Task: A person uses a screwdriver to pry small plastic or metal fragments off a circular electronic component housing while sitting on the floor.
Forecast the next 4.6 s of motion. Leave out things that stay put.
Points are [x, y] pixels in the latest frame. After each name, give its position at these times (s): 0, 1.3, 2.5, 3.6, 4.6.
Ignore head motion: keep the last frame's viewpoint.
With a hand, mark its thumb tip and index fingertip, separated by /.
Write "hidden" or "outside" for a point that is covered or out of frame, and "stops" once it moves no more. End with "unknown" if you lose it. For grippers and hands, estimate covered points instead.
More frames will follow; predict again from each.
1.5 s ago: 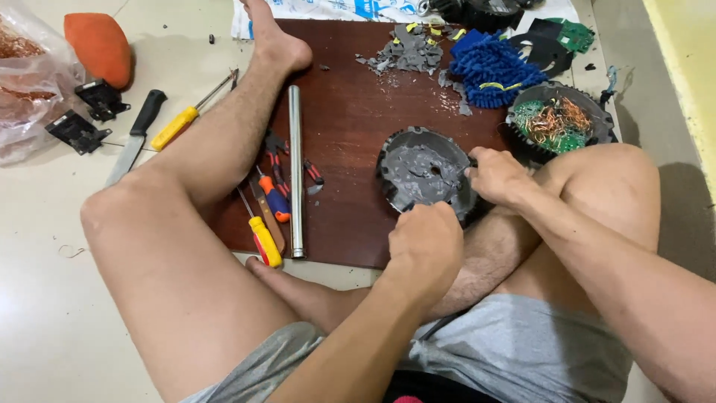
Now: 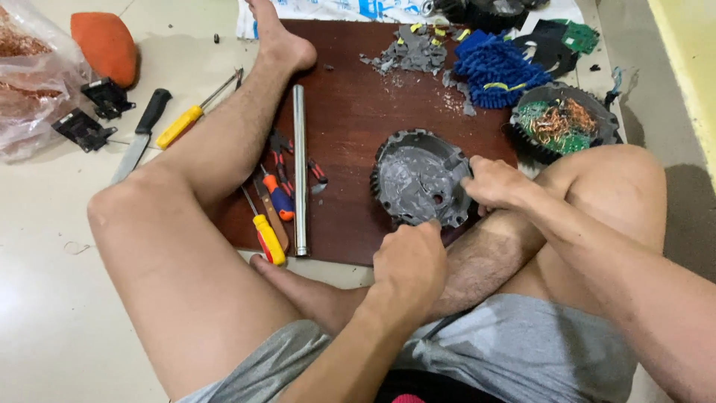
round dark gray finned housing: [422, 181] [416, 206] [407, 196] [412, 193] [419, 179]
thin-shafted screwdriver: [434, 217] hidden [398, 226] [402, 244] [432, 224]
left hand: [431, 244]/[428, 245] [390, 245]/[385, 245] [389, 240]/[383, 239] [406, 259]/[405, 259] [435, 240]/[433, 233]
right hand: [464, 174]/[473, 178] [435, 167]/[435, 162] [434, 160]/[438, 156] [443, 143]/[444, 157] [458, 139]/[460, 155]

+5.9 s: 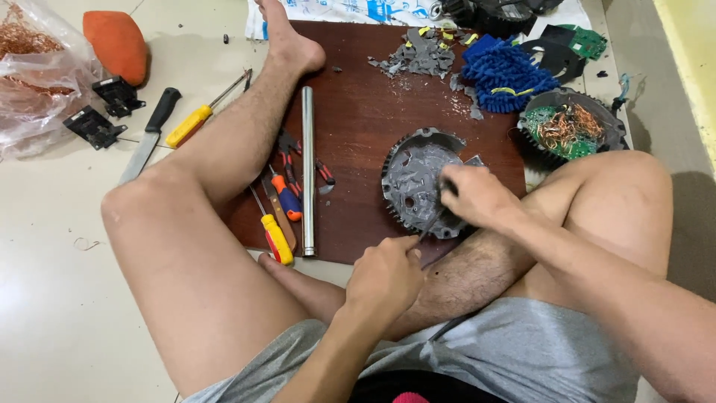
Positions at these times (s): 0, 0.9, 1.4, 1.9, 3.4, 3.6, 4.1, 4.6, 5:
round dark gray finned housing: [431, 184] [427, 186] [428, 191] [429, 196] [428, 196] [431, 197] [433, 191] [429, 200] [431, 197]
thin-shafted screwdriver: [426, 231] [419, 217] [419, 217] hidden [427, 224] hidden hidden hidden [424, 218]
left hand: [415, 253]/[416, 241] [405, 242]/[408, 243] [405, 238]/[408, 238] [413, 247]/[407, 240] [417, 250]/[414, 249] [418, 245]/[415, 249] [431, 247]/[428, 245] [419, 240]/[409, 238] [413, 249]/[415, 243]
right hand: [449, 191]/[444, 178] [461, 172]/[475, 138] [460, 168]/[467, 166] [460, 175]/[464, 166] stops

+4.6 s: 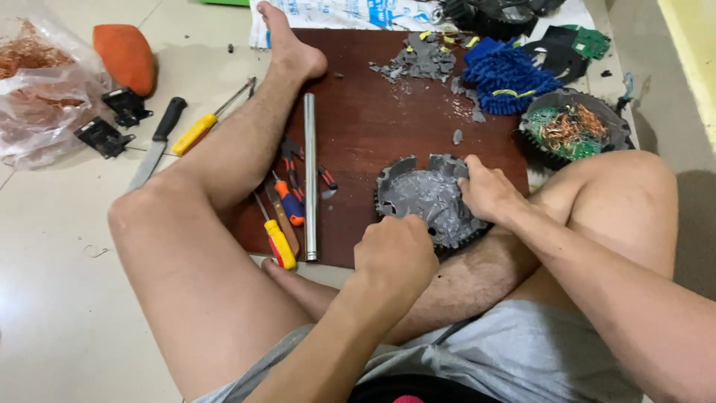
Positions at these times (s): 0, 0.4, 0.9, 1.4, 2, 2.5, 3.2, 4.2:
thin-shafted screwdriver: hidden [426, 221] [437, 209] [439, 217] [439, 222] [441, 213] hidden hidden
left hand: [420, 244]/[411, 241] [415, 252]/[416, 247] [429, 227]/[430, 223] [429, 242]/[425, 238] [425, 247]/[424, 244] [431, 238]/[423, 234] [450, 220]/[445, 218] [437, 228]/[433, 224]
right hand: [461, 180]/[468, 171] [465, 178]/[470, 170] [463, 179]/[470, 170] [463, 206]/[460, 187] [469, 149]/[475, 162] [467, 151]/[471, 168] stops

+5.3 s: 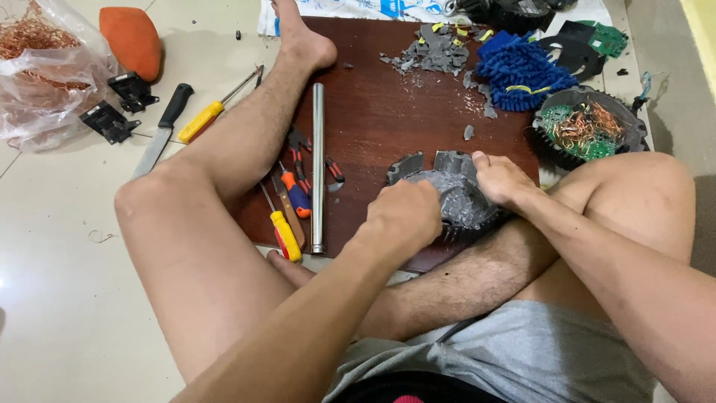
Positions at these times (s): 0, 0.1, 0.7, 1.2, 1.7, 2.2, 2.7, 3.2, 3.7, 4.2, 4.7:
thin-shafted screwdriver: [444, 191] [442, 193] hidden hidden hidden hidden hidden hidden [451, 234] hidden hidden
left hand: [425, 214]/[423, 208] [425, 214]/[423, 208] [432, 199]/[429, 192] [436, 208]/[427, 200] [443, 212]/[440, 207] [441, 228]/[441, 210] [445, 250]/[449, 240] [449, 246]/[442, 241] [446, 257]/[449, 248] [471, 248]/[468, 251] [456, 250]/[454, 241]
right hand: [479, 151]/[481, 165] [479, 151]/[482, 164] [477, 152]/[477, 165] [476, 151]/[477, 165] [477, 152]/[478, 168] [476, 152]/[476, 166] [493, 160]/[500, 158] [475, 157]/[481, 170] [476, 149]/[473, 163] [482, 149]/[478, 171] [489, 146]/[474, 167]

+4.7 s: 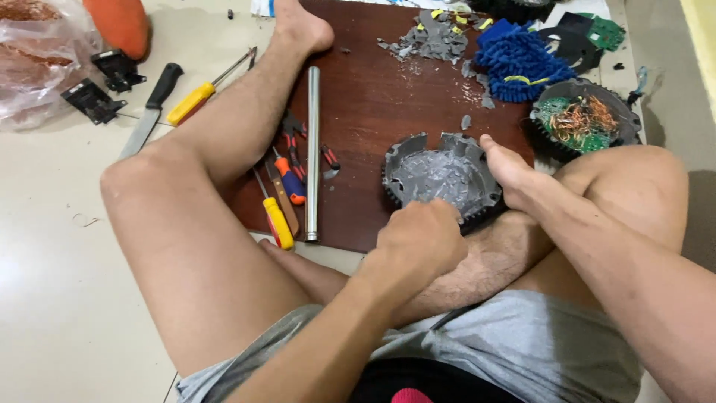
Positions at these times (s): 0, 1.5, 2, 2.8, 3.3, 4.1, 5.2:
round dark gray finned housing: [443, 182] [441, 184] [442, 181] [439, 186] [439, 192] [435, 193] [441, 168]
thin-shafted screwdriver: hidden hidden hidden [440, 193] [431, 174] [426, 179] [414, 206]
left hand: [448, 237]/[446, 229] [458, 233]/[449, 231] [458, 219]/[452, 220] [428, 216]/[433, 207] [407, 196]/[413, 188] [401, 207]/[423, 188] [396, 218]/[400, 214]
right hand: [484, 136]/[468, 156] [483, 136]/[484, 161] [488, 140]/[483, 164] [474, 135]/[469, 153] [469, 134]/[474, 156] [468, 136]/[465, 154] [496, 128]/[494, 148]

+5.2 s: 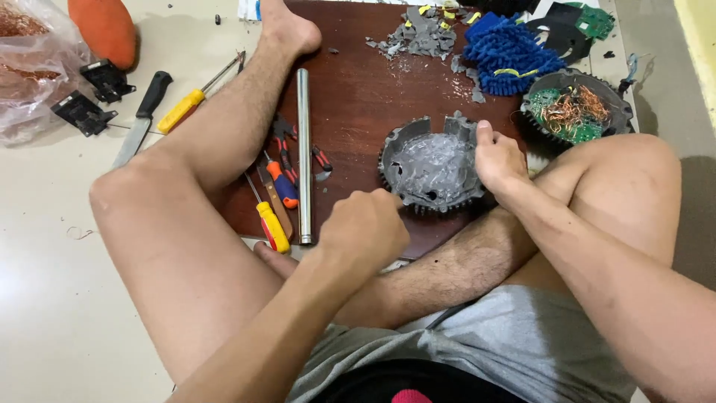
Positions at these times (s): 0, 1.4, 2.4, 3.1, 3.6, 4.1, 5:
round dark gray finned housing: [433, 165] [432, 184] [427, 167] [429, 161] [438, 173] [429, 190] [425, 192]
thin-shafted screwdriver: [405, 203] hidden hidden [421, 174] hidden hidden hidden
left hand: [388, 215]/[392, 211] [402, 222]/[396, 217] [442, 188]/[437, 183] [427, 193]/[435, 194] [426, 225]/[421, 220] [429, 226]/[420, 224] [423, 227]/[419, 224]
right hand: [485, 123]/[485, 142] [459, 131]/[461, 144] [471, 118]/[474, 130] [475, 112]/[479, 124] [482, 123]/[487, 135] [464, 139]/[459, 143] [458, 145]/[454, 152]

